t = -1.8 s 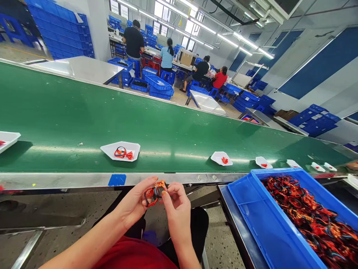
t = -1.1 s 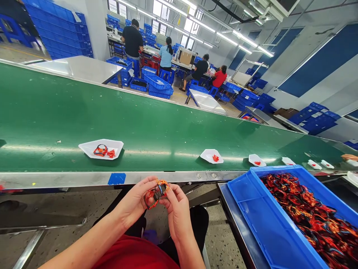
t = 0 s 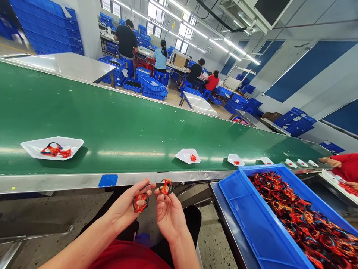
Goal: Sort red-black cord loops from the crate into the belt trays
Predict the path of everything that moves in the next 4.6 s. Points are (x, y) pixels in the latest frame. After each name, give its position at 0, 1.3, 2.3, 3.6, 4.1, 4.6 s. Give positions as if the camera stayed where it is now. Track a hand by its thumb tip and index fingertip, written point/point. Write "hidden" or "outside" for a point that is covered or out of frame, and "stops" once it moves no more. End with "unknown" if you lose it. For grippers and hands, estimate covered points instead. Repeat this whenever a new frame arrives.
red-black cord loop: (166, 187) (121, 142) (121, 142) (121, 142) (121, 142) hidden
red-black cord loop: (140, 202) (137, 198) (159, 192) (194, 151) stops
bunch of red-black cord loops: hidden hidden hidden (266, 174) (265, 173) (285, 169)
left hand: (149, 183)/(151, 184) (139, 175)/(144, 178) (150, 184)/(152, 183) (151, 192)/(155, 184) (150, 192)/(155, 187) (156, 192)/(158, 185)
right hand: (165, 187)/(161, 187) (143, 203)/(141, 203) (170, 191)/(166, 190) (261, 175)/(265, 171) (259, 175)/(263, 173) (285, 154)/(281, 159)

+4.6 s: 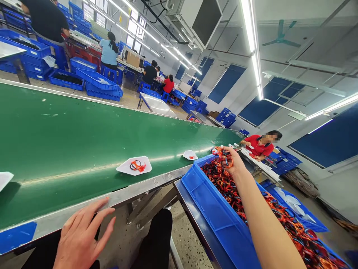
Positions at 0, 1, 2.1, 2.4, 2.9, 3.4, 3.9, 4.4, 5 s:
bunch of red-black cord loops: (223, 157) (152, 164) (120, 190) (119, 192) (116, 195) (113, 198) (113, 200) (113, 209) (114, 209)
red-black cord loop: hidden hidden (160, 165) (158, 170) (151, 179) (152, 176) outside stops
red-black cord loop: hidden hidden hidden hidden hidden hidden hidden (134, 191) (143, 189)
left hand: (113, 220)/(115, 210) (149, 158)/(154, 157) (116, 177)/(128, 172) (114, 179)/(126, 173) (110, 182)/(124, 175) (108, 184)/(121, 177) (107, 186)/(121, 178) (114, 189)/(127, 182) (114, 189)/(128, 182)
right hand: (221, 146)/(220, 150) (146, 165)/(152, 156) (163, 169)/(164, 166) (162, 174)/(162, 169) (159, 179)/(158, 172) (156, 176)/(156, 172) (137, 188)/(133, 183) (146, 186)/(143, 191) (145, 189)/(144, 193)

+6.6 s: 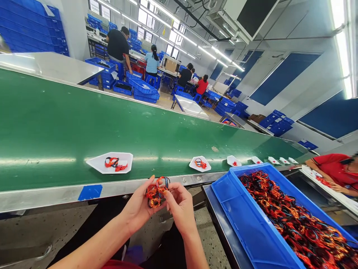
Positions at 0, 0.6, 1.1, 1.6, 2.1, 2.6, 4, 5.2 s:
bunch of red-black cord loops: (154, 196) (154, 203) (154, 206) (154, 196) (157, 198) (157, 199) (155, 207) (157, 207)
red-black cord loop: (163, 183) (171, 184) (169, 186) (200, 164) (208, 165) (210, 162) stops
left hand: (156, 179)/(161, 181) (162, 188)/(166, 187) (162, 189)/(169, 189) (153, 181)/(162, 182) (159, 186)/(165, 185) (160, 184)/(167, 187) (163, 191)/(169, 195) (165, 193)/(168, 196)
right hand: (165, 191)/(166, 191) (176, 188)/(171, 191) (174, 190)/(169, 199) (200, 167)/(200, 167) (204, 164)/(212, 158) (177, 188)/(174, 182) (178, 196)/(171, 194) (170, 196)/(167, 195)

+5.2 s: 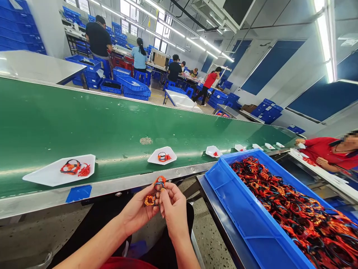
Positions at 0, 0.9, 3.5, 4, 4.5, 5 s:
red-black cord loop: (160, 183) (161, 185) (169, 190) (165, 193) (173, 191) (187, 189)
right hand: (161, 188)/(159, 188) (163, 191)/(160, 189) (173, 185)/(169, 190) (166, 197)/(165, 188) (177, 190)/(176, 185) (186, 187)/(184, 183)

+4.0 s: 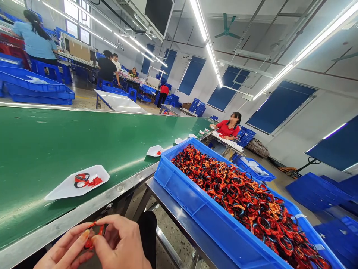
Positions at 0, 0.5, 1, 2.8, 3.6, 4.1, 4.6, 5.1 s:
red-black cord loop: (95, 234) (111, 222) (131, 208) hidden hidden hidden hidden hidden
right hand: (96, 240)/(95, 226) (115, 218)/(114, 213) (128, 208)/(128, 203) (254, 203)/(243, 197) (214, 169)/(210, 162) stops

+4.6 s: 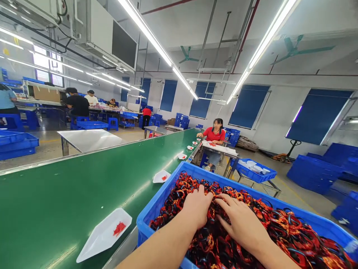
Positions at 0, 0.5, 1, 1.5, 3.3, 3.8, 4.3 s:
left hand: (204, 217)/(211, 199) (205, 211)/(209, 197) (204, 204)/(213, 195) (202, 205)/(213, 201) unknown

